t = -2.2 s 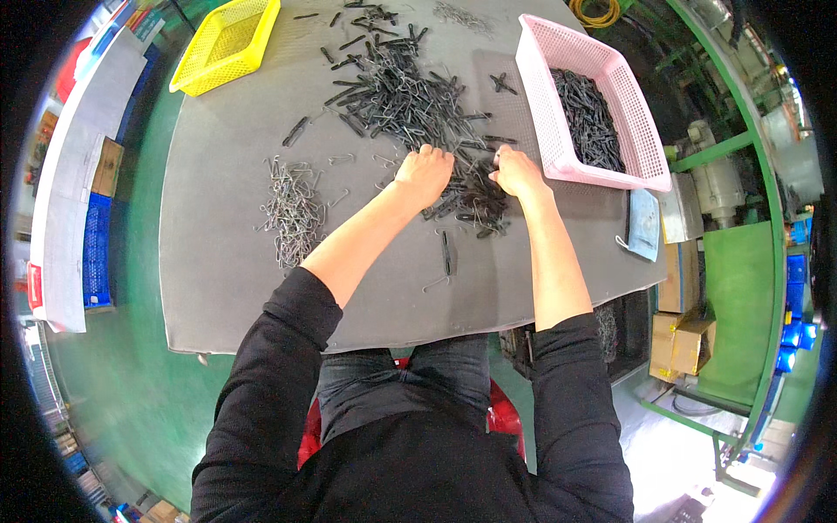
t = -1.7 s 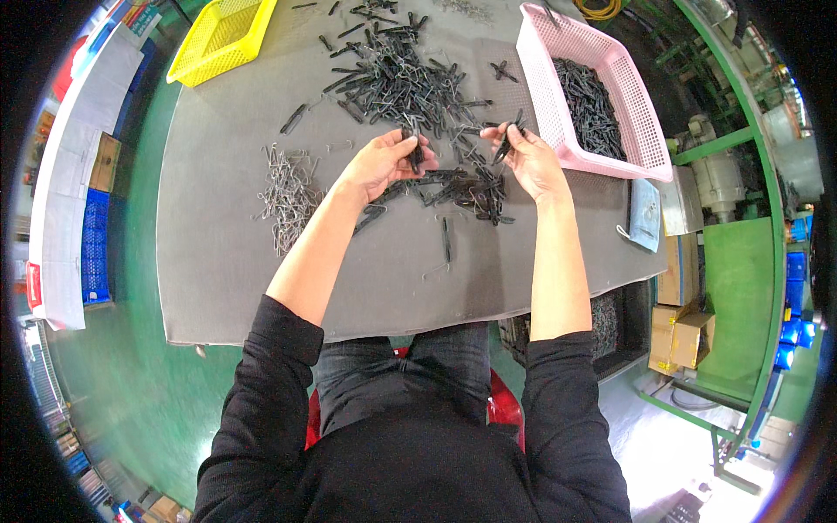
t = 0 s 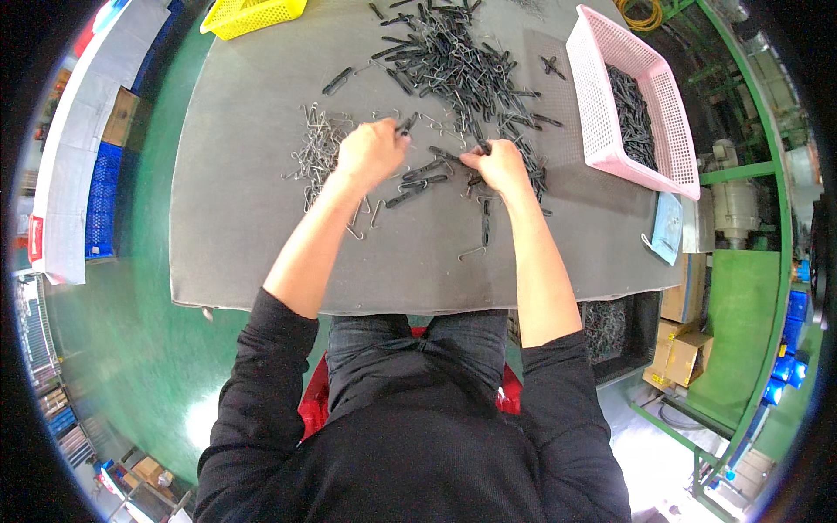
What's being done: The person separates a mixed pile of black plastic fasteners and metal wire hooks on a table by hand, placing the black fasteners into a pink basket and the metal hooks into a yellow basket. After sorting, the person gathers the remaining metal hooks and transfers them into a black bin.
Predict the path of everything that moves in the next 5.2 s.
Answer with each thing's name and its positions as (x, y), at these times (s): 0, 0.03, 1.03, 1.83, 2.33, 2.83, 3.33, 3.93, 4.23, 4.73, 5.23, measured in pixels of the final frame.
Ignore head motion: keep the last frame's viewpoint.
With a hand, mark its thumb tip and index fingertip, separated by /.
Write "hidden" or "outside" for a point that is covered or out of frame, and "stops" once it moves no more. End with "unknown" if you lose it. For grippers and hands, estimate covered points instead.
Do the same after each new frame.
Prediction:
bunch of black fasteners: (405, 126) (400, 125) (365, 148) hidden hidden hidden hidden hidden hidden hidden hidden
bunch of black fasteners: (481, 146) (483, 148) (436, 151) (654, 113) hidden hidden hidden hidden hidden hidden hidden
bunch of black fasteners: hidden hidden hidden hidden (422, 147) (415, 195) (416, 147) (444, 106) (445, 113) (451, 124) (473, 143)
bunch of black fasteners: hidden hidden hidden hidden hidden (486, 165) (487, 156) (529, 128) (570, 164) (516, 132) (526, 131)
left hand: (408, 140)/(389, 137) (408, 139)/(390, 142) (368, 155)/(374, 165) (574, 65)/(564, 50) (424, 162)/(422, 148) (411, 198)/(406, 185) (433, 139)/(434, 142) (450, 123)/(445, 115) (451, 120)/(443, 105) (464, 110)/(463, 117) (470, 155)/(459, 145)
right hand: (463, 160)/(474, 156) (464, 161)/(475, 155) (441, 166)/(445, 155) (636, 105)/(649, 97) (492, 200)/(491, 192) (493, 176)/(498, 168) (487, 162)/(494, 158) (533, 134)/(542, 132) (575, 136)/(559, 141) (509, 138)/(520, 138) (519, 138)/(525, 141)

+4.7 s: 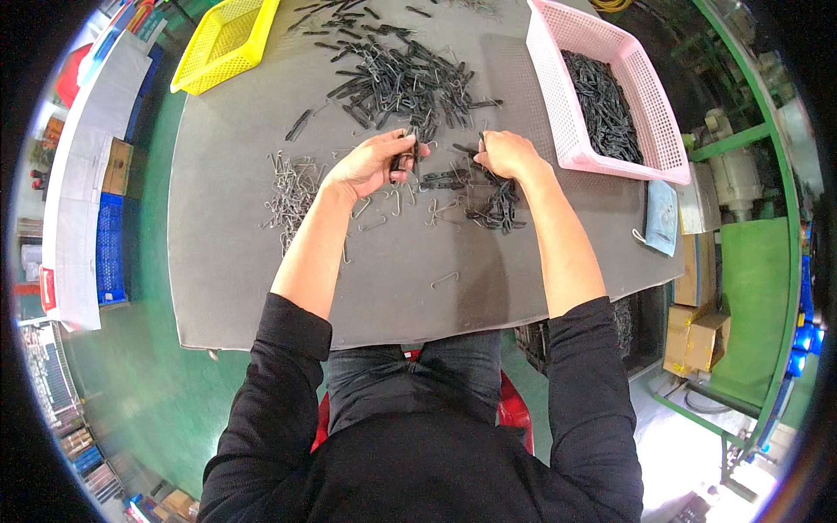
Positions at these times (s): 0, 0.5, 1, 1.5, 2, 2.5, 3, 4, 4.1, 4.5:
bunch of black fasteners: (405, 154) (438, 167) (471, 82) hidden hidden hidden hidden hidden hidden hidden
bunch of black fasteners: (481, 146) (491, 144) (553, 104) hidden hidden hidden hidden hidden hidden hidden
bunch of black fasteners: hidden hidden hidden hidden (419, 194) (422, 181) (456, 202) (465, 216) (466, 218) (470, 224)
bunch of black fasteners: hidden hidden hidden hidden (488, 152) (500, 182) (507, 205) (529, 189) (543, 188) (626, 133)
left hand: (415, 138)/(417, 145) (436, 179)/(423, 171) (488, 102)/(471, 106) (461, 165)/(450, 155) (415, 197)/(411, 185) (420, 174)/(421, 166) (454, 204)/(445, 195) (469, 214)/(462, 207) (478, 223)/(467, 214) (477, 220)/(467, 213)
right hand: (475, 154)/(487, 151) (485, 152)/(493, 154) (539, 109)/(548, 111) (512, 151)/(514, 140) (491, 164)/(496, 160) (488, 190)/(499, 191) (499, 207)/(509, 209) (516, 202)/(524, 198) (522, 202)/(531, 200) (590, 123)/(593, 130)

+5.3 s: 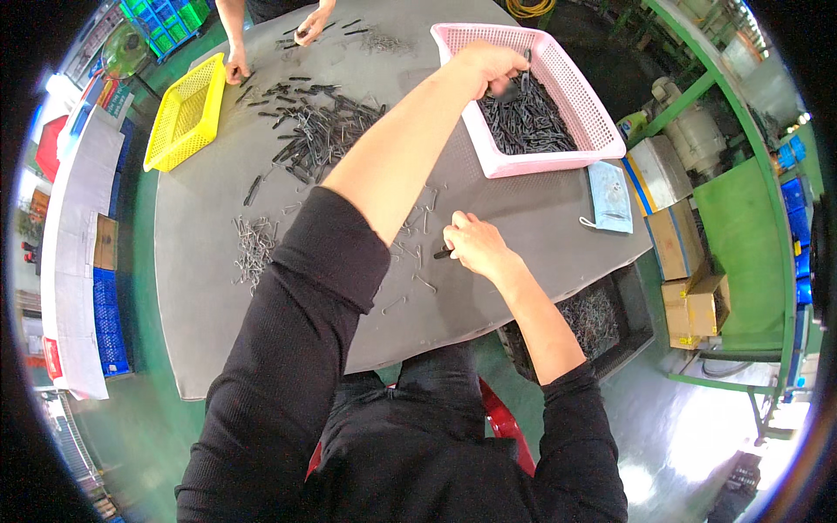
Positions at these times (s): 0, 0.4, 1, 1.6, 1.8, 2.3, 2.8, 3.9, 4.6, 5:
bunch of black fasteners: hidden hidden hidden hidden hidden hidden hidden (328, 175) (332, 195) (327, 192)
bunch of black fasteners: hidden hidden hidden hidden hidden hidden hidden (396, 174) (438, 177) (427, 166)
bunch of metal wire hooks: (344, 234) (344, 234) (274, 246) (280, 256) hidden hidden hidden hidden hidden hidden
left hand: (527, 66)/(513, 69) (452, 207)/(454, 179) (314, 226)/(307, 204) (351, 229)/(343, 211) (331, 214)/(327, 218) (357, 224)/(355, 216) (333, 190)/(339, 192) (343, 178)/(341, 181) (335, 176)/(341, 176) (385, 172)/(371, 174)
right hand: (457, 252)/(455, 242) (504, 199)/(506, 186) (410, 153)/(407, 138) (397, 192)/(393, 185) (423, 180)/(422, 175) (422, 188)/(420, 178) (419, 178)/(417, 166) (394, 181)/(400, 174) (423, 169)/(425, 171) (421, 180)/(429, 176)

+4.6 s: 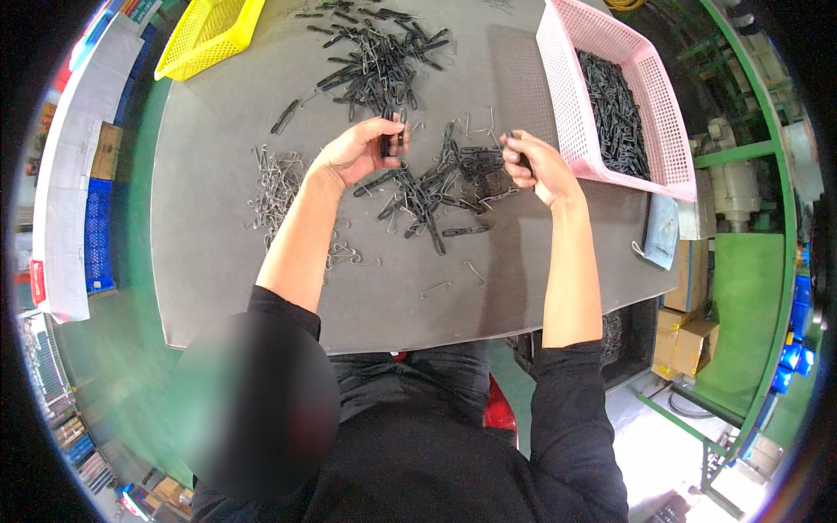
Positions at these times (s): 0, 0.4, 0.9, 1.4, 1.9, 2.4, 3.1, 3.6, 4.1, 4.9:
bunch of black fasteners: (390, 144) (385, 139) (379, 134) (389, 142) (389, 144) (506, 59) hidden hidden hidden hidden
bunch of black fasteners: (519, 158) (502, 138) (494, 135) (511, 145) (487, 152) (577, 133) hidden hidden hidden hidden
bunch of black fasteners: hidden hidden hidden hidden hidden hidden hidden hidden (468, 207) (468, 191)
bunch of black fasteners: hidden hidden hidden hidden hidden hidden hidden (497, 151) (518, 182) (517, 184)
left hand: (400, 122)/(406, 124) (453, 130)/(434, 126) (410, 91)/(409, 103) (403, 121)/(401, 131) (407, 139)/(405, 150) (510, 41)/(513, 53) (453, 146)/(443, 125) (436, 144)/(433, 135) (466, 208)/(466, 192) (461, 195)/(454, 182)
right hand: (506, 144)/(504, 146) (492, 151)/(501, 149) (484, 150)/(495, 147) (495, 162)/(505, 152) (490, 172)/(498, 154) (569, 148)/(577, 134) (484, 182)/(482, 168) (483, 159)/(495, 153) (502, 184)/(502, 181) (515, 196)/(523, 186)

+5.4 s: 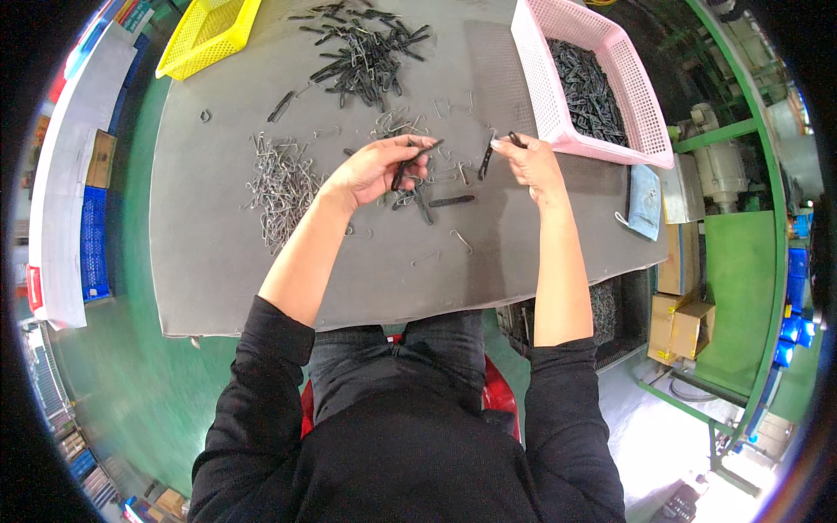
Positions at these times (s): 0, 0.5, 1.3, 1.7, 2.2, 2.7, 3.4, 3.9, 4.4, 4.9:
bunch of black fasteners: (411, 161) (418, 165) (427, 170) (403, 158) (395, 147) hidden hidden hidden hidden hidden
bunch of black fasteners: (515, 141) (522, 163) (499, 187) (506, 167) hidden hidden hidden hidden hidden hidden
bunch of black fasteners: hidden hidden hidden hidden hidden hidden (367, 130) (364, 133) (350, 127) (332, 145)
bunch of black fasteners: hidden hidden hidden hidden hidden hidden (457, 128) (501, 121) (470, 140) (488, 140)
left hand: (418, 148)/(431, 143) (425, 167)/(424, 157) (425, 168)/(436, 163) (415, 144)/(424, 153) (403, 127)/(413, 139) (375, 137)/(390, 131) (382, 140)/(368, 133) (377, 119)/(374, 125) (357, 118)/(363, 112) (343, 124)/(357, 130)
right hand: (495, 148)/(499, 151) (506, 161)/(515, 163) (480, 184)/(478, 179) (497, 173)/(506, 162) (459, 120)/(467, 112) (416, 137)/(414, 146) (455, 126)/(458, 124) (494, 114)/(492, 112) (460, 150)/(479, 136) (473, 148)/(474, 139)

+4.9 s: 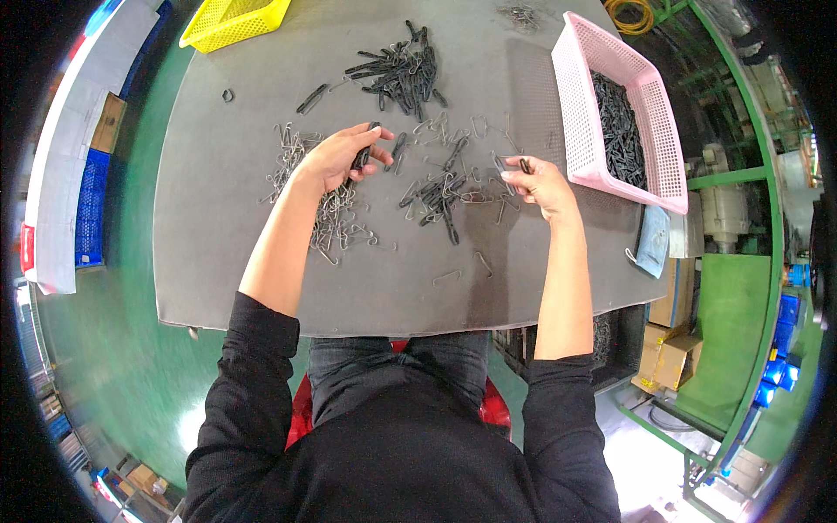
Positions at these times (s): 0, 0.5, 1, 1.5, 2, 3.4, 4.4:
bunch of black fasteners: (365, 150) (375, 164) (385, 135) (393, 143) (414, 178) (387, 183) hidden
bunch of black fasteners: (521, 169) (514, 181) (466, 147) (515, 177) (478, 203) (471, 187) hidden
left hand: (380, 131)/(391, 139) (380, 145)/(394, 148) (398, 149)/(376, 146) (396, 154)/(387, 152) (421, 195)/(401, 184) (407, 173)/(411, 178) (629, 80)/(608, 57)
right hand: (505, 174)/(506, 164) (517, 176)/(516, 162) (451, 157)/(466, 158) (496, 170)/(494, 168) (459, 213)/(472, 209) (468, 196)/(470, 192) (670, 132)/(679, 130)

